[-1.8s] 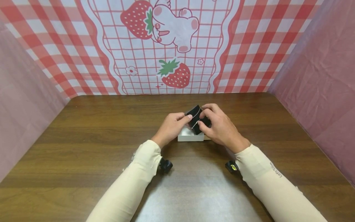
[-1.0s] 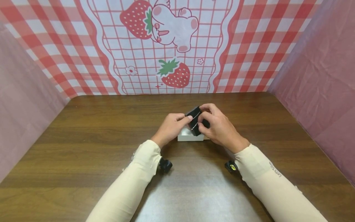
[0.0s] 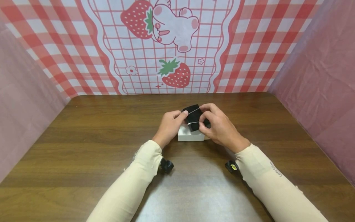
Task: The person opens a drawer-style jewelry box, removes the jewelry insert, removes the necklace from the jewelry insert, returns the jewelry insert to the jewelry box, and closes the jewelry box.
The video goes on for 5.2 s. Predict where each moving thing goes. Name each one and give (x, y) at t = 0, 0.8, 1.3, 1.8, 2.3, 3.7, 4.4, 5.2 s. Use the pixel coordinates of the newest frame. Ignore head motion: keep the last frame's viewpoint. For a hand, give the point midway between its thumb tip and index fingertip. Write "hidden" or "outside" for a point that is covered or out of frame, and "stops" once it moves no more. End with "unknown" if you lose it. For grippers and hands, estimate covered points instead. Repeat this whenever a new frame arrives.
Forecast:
black foam jewelry insert: (193, 118) (192, 117) (192, 117) (192, 116) (191, 117) (190, 117) (189, 117) (184, 114)
silver necklace: (194, 121) (194, 121) (194, 122) (191, 124) (190, 124) (187, 129) stops
left hand: (189, 117) (187, 116) (190, 116) (190, 116) (191, 115) (190, 113) (187, 113) (180, 111)
right hand: (205, 123) (206, 124) (202, 124) (199, 127) (199, 129) stops

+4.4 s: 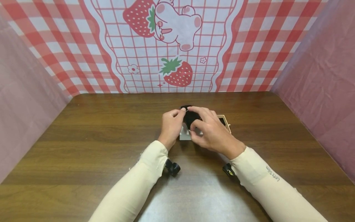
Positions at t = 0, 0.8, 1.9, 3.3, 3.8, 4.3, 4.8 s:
black foam jewelry insert: (191, 116) (186, 114) (187, 111) (184, 110) (185, 110) (188, 112) (189, 113)
silver necklace: (188, 128) (189, 126) (193, 124) (200, 120) (200, 120) (200, 122) (200, 123)
left hand: (189, 112) (182, 110) (179, 110) (179, 106) (180, 106) (183, 107) (185, 108)
right hand: (196, 131) (199, 129) (202, 122) (210, 115) (208, 117) stops

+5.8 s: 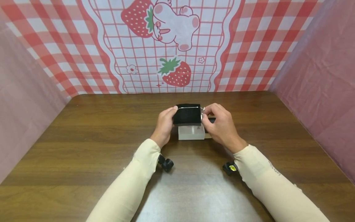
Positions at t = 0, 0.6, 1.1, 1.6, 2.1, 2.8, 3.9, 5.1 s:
black foam jewelry insert: (187, 115) (187, 115) (187, 117) (186, 116) (187, 113) (187, 113) (184, 110) (183, 106)
silver necklace: (202, 114) (202, 114) (202, 113) (201, 113) (201, 112) (200, 113) (196, 114) (195, 122)
left hand: (182, 110) (182, 110) (179, 114) (178, 113) (181, 111) (180, 111) (177, 108) (176, 106)

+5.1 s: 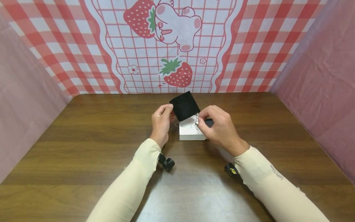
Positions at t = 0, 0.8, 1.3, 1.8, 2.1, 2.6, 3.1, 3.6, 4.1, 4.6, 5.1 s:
black foam jewelry insert: (185, 106) (187, 109) (188, 111) stops
silver necklace: (196, 122) (198, 123) (207, 118) (213, 115) (219, 111) (224, 107) (231, 106) (238, 103) (240, 103) (239, 106) (237, 110)
right hand: (203, 118) (207, 115) (215, 109) (222, 105) (229, 101) (234, 98) (241, 96) (249, 93) (251, 95) (249, 98) (247, 102)

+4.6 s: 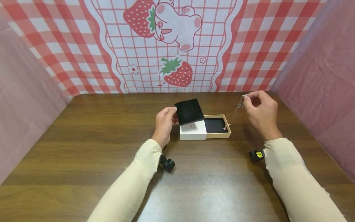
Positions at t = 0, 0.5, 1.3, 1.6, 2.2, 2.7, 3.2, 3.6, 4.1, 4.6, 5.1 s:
silver necklace: (240, 105) (238, 109) (235, 118) (234, 119) (235, 119) (236, 120) (236, 120) (236, 120) (234, 120) hidden hidden
right hand: (250, 97) (247, 101) (245, 108) (245, 109) (248, 109) (250, 111) (249, 111) (248, 112) (243, 114) (232, 121) (231, 122)

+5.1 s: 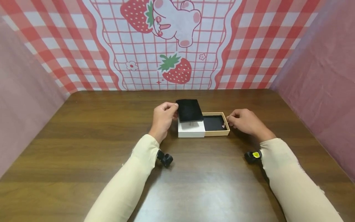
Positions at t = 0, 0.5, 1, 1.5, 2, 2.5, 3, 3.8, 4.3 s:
black foam jewelry insert: (190, 110) (192, 110) (195, 112) (197, 114) (201, 115) (204, 115) (207, 116) (210, 118) (213, 119)
left hand: (182, 106) (184, 106) (188, 107) (191, 109) (195, 109) (197, 109) (200, 110) (204, 111) (206, 112)

